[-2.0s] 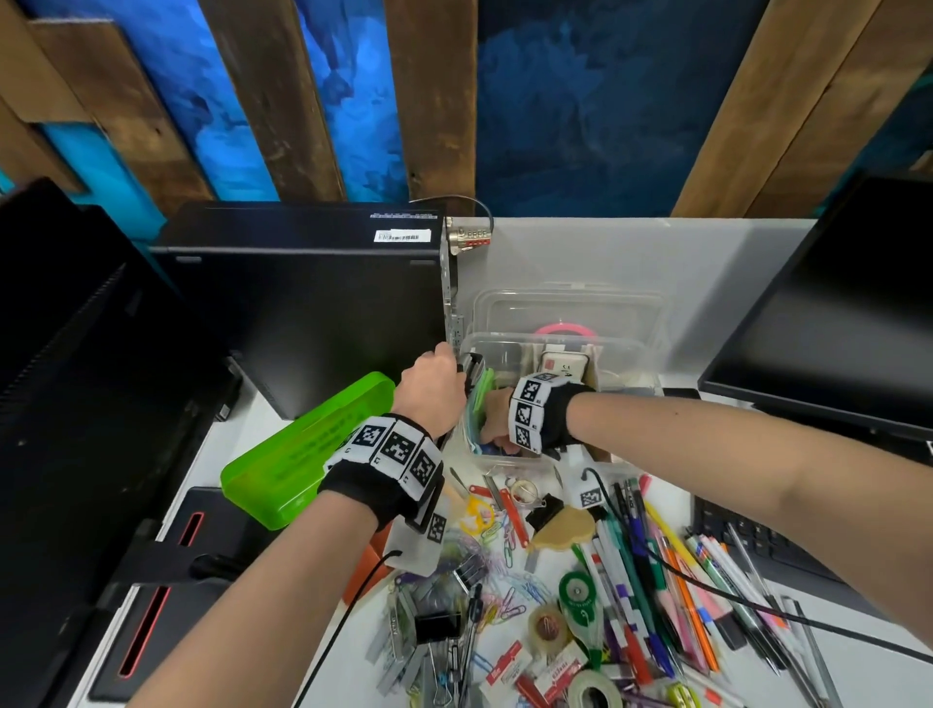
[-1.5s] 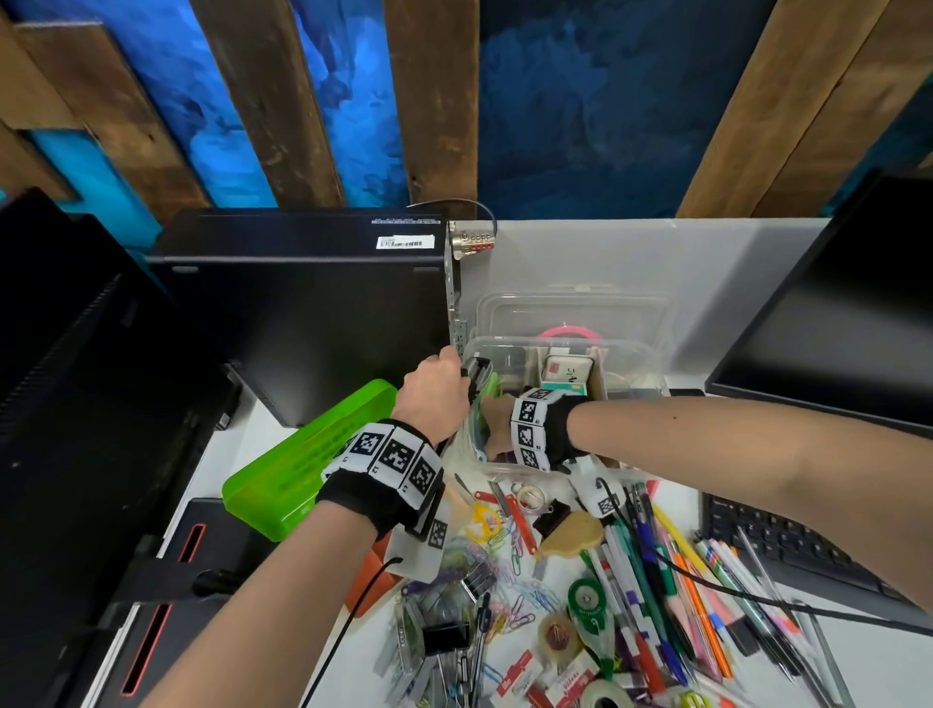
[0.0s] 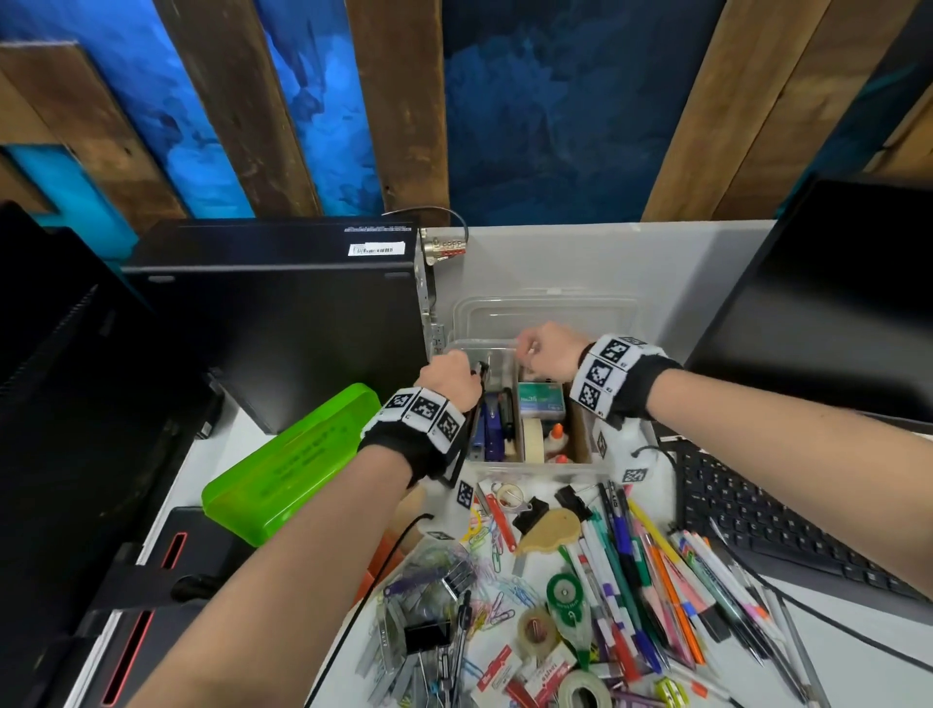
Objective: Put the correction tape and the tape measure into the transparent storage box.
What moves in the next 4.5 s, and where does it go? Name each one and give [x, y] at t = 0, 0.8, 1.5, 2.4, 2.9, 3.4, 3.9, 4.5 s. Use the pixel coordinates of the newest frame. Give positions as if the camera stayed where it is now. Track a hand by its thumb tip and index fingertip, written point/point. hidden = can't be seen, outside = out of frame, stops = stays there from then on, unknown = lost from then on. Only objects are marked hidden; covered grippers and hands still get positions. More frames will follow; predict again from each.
green correction tape dispenser: [567, 603] [567, 603] [567, 603] [545, 550] [571, 446] hidden hidden hidden
left hand: [475, 373]/[459, 377] [497, 402]/[488, 407] [481, 562]/[487, 539] [472, 561]/[478, 520] [520, 467]/[529, 460] [526, 392]/[524, 396] [516, 395]/[517, 397] [482, 412]/[471, 401]
right hand: [528, 357]/[519, 364] [517, 431]/[515, 439] [547, 586]/[546, 543] [541, 552]/[535, 534] [576, 459]/[581, 428] [564, 405]/[549, 395] [557, 426]/[555, 423] [559, 447]/[533, 434]

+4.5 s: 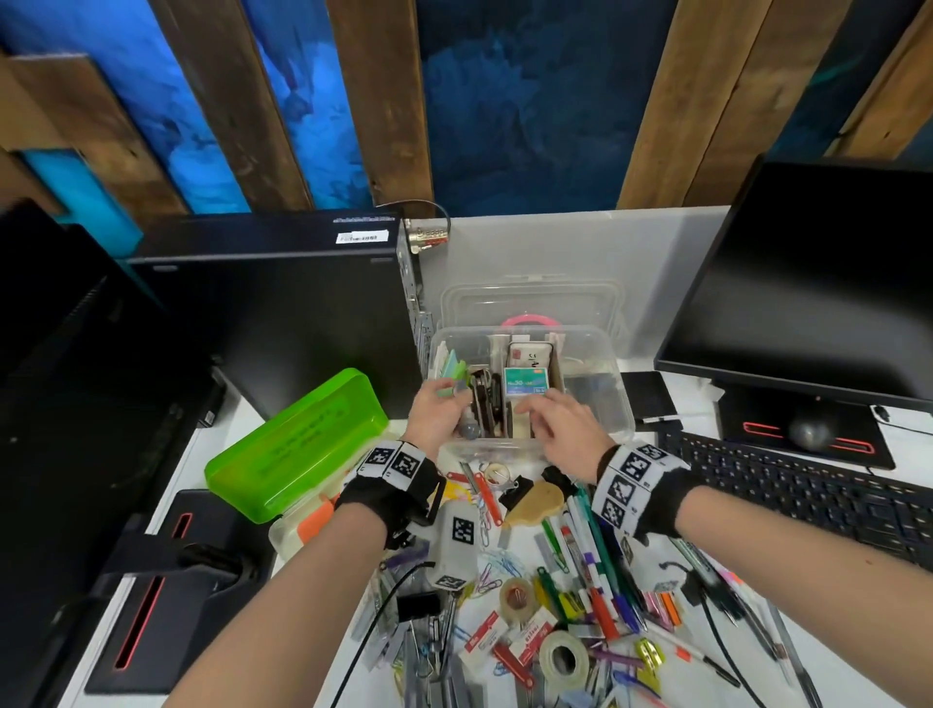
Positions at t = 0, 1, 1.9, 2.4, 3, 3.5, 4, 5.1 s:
tan correction tape dispenser: [535, 504] [535, 504] [552, 408] [561, 354] [550, 372] hidden hidden hidden
left hand: [468, 392]/[458, 382] [489, 375]/[484, 377] [508, 399]/[516, 392] [534, 392]/[531, 386] [537, 393]/[547, 394] [556, 416]/[542, 402] [551, 418]/[535, 415] [511, 416]/[497, 418]
right hand: [540, 422]/[516, 411] [526, 434]/[510, 428] [538, 504]/[514, 494] [575, 337]/[565, 334] [552, 352]/[536, 362] [551, 378]/[544, 392] [542, 388]/[540, 401] [518, 399]/[509, 388]

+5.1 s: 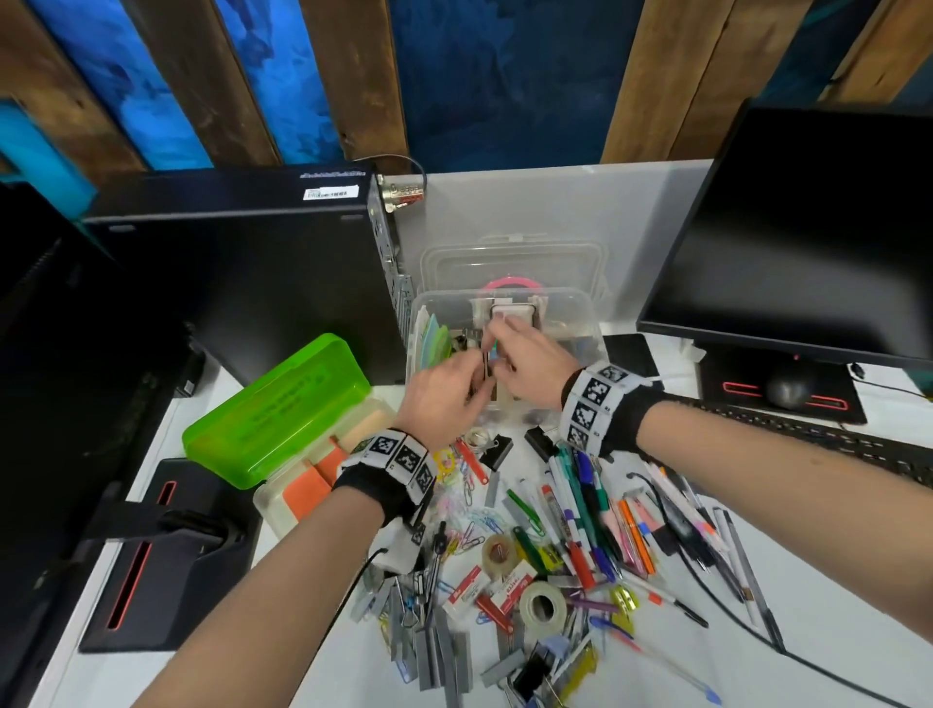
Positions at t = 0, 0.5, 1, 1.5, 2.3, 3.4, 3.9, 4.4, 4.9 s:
small brownish tape roll: [499, 555] [495, 557] [530, 497] [541, 477] [530, 471] [509, 324] [499, 340] stops
whitish tape roll: [542, 609] [542, 609] [542, 609] [543, 612] [473, 436] [494, 333] hidden hidden hidden
left hand: [490, 378]/[476, 381] [451, 516]/[457, 511] [530, 619]/[522, 563] [521, 617]/[564, 577] [492, 450]/[476, 420] [488, 334]/[489, 307] [466, 341]/[471, 322] [483, 422]/[475, 425] [473, 447]/[469, 452]
right hand: [498, 361]/[488, 350] [494, 568]/[477, 538] [523, 512]/[520, 488] [532, 493]/[529, 471] [527, 477]/[525, 447] [515, 335]/[510, 317] [508, 334]/[501, 332] [484, 383]/[484, 378] [516, 446]/[513, 452]

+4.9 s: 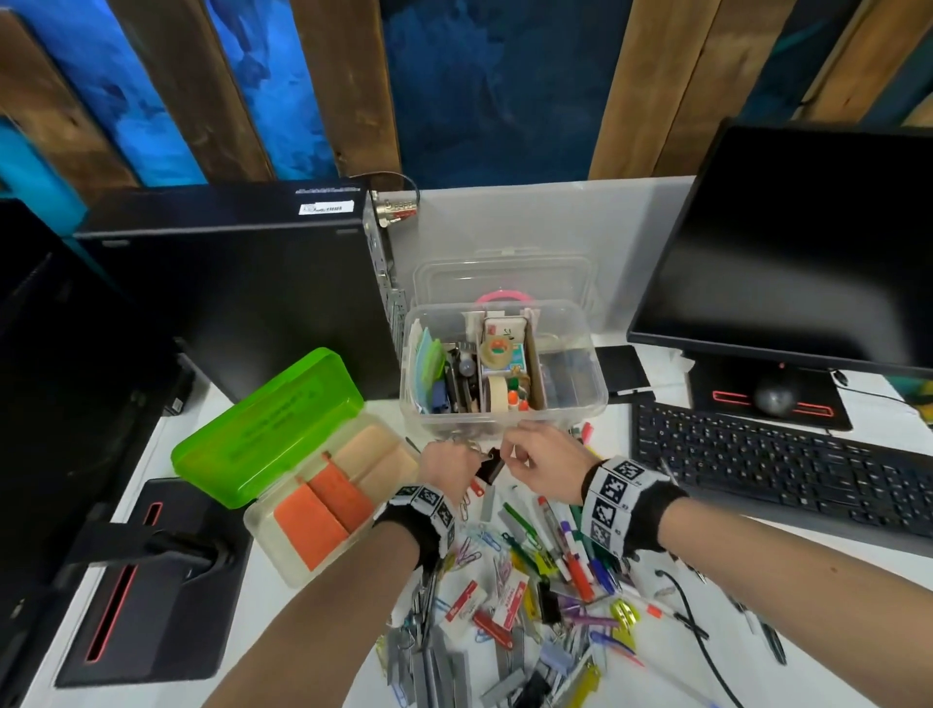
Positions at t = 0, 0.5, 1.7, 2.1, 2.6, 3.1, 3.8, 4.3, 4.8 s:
small red and white box: [464, 604] [464, 604] [464, 604] [464, 604] [480, 592] [473, 459] [481, 330] stops
small red and white box: [512, 600] [512, 600] [512, 600] [512, 600] [509, 600] [522, 496] hidden hidden hidden
left hand: [468, 460]/[464, 466] [488, 477]/[486, 476] [499, 343]/[498, 326] [486, 433]/[479, 435] [483, 619]/[476, 578] [483, 493]/[480, 463] [490, 339]/[487, 321] stops
right hand: [512, 457]/[509, 464] [515, 407]/[512, 409] [526, 346]/[516, 338] [504, 432]/[496, 423] [520, 607]/[498, 575] [515, 514]/[524, 490] [523, 334]/[524, 334] [509, 357]/[524, 343] [522, 352]/[523, 345]

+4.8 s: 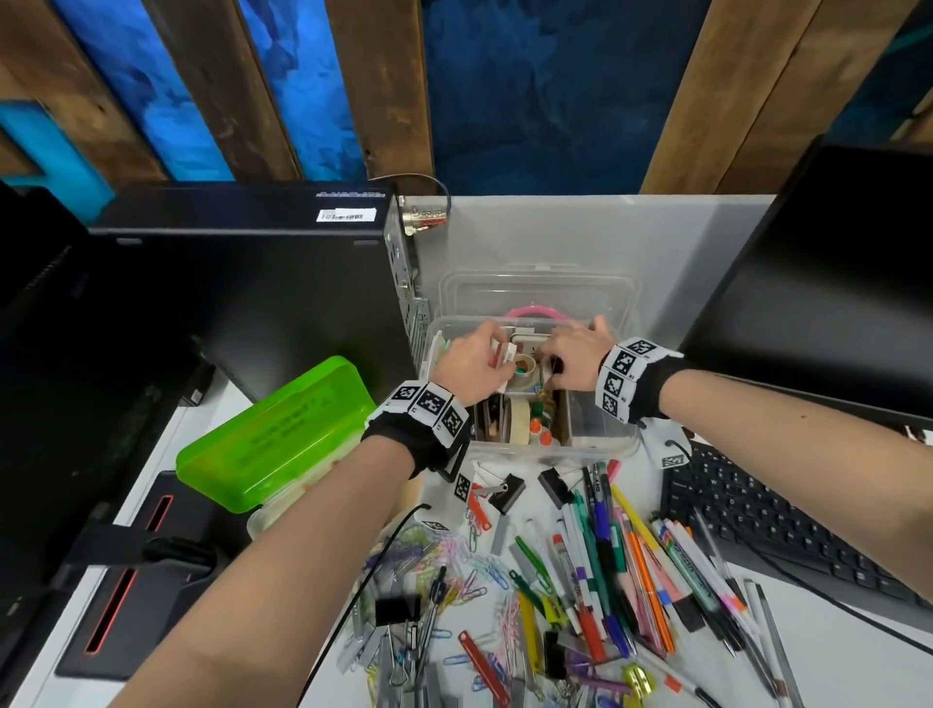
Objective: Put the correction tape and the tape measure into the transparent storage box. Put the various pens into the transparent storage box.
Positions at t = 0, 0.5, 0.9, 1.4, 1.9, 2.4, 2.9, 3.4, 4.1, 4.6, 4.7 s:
small red and white box: [504, 353] [547, 330] [544, 345] [542, 361] [544, 365] [545, 369] stops
small red and white box: hidden [557, 345] hidden hidden hidden hidden [559, 374] stops
small yellow sharpener: hidden hidden hidden hidden hidden hidden hidden hidden [602, 544] [579, 524] [579, 523]
left hand: [512, 361]/[506, 339] [547, 336]/[537, 325] [560, 400]/[554, 370] [550, 399]/[552, 370] [553, 399]/[539, 370] [528, 367]/[524, 358] [485, 544]/[489, 528] [521, 562]/[522, 550] [615, 678]/[628, 681] [625, 675]/[634, 674] [625, 671]/[631, 668]
right hand: [549, 375]/[551, 368] [557, 328]/[556, 314] [548, 334]/[551, 332] [552, 372]/[553, 354] [556, 388]/[561, 369] [540, 368]/[534, 340] [511, 535]/[499, 521] [552, 617]/[544, 586] [606, 563]/[609, 545] [582, 540]/[583, 522] [580, 539]/[581, 520]

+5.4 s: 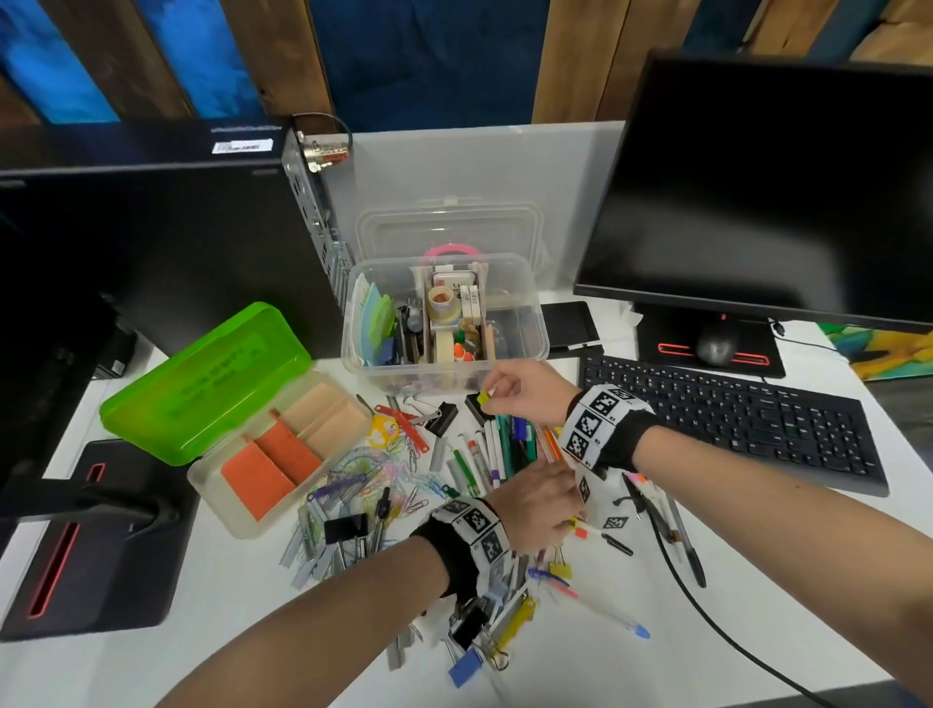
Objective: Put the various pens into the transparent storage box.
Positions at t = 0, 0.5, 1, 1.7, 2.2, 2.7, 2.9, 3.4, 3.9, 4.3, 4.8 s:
shiny yellow pencil sharpener: hidden [434, 298] [446, 279] [432, 276] [440, 274] [453, 274] [459, 284] [475, 288] [470, 299] stops
small yellow sharpener: [484, 397] [472, 279] [468, 285] [465, 295] [469, 302] [473, 308] stops
left hand: [555, 530]/[556, 517] [444, 305]/[447, 292] [446, 281]/[451, 271] [433, 281]/[440, 277] [440, 284]/[444, 266] [446, 288]/[457, 250] [456, 292]/[462, 251] [461, 293]/[473, 264] [451, 263]/[460, 254] [457, 350]/[455, 352] [428, 442]/[431, 446]
right hand: [483, 407]/[483, 393] [468, 287]/[471, 271] [468, 278]/[452, 276] [452, 300]/[459, 290] [473, 282]/[462, 284] [489, 268]/[464, 274] [482, 277]/[466, 276] [489, 270]/[477, 268] [492, 287]/[477, 281] [464, 365]/[461, 360] [479, 444]/[505, 417]

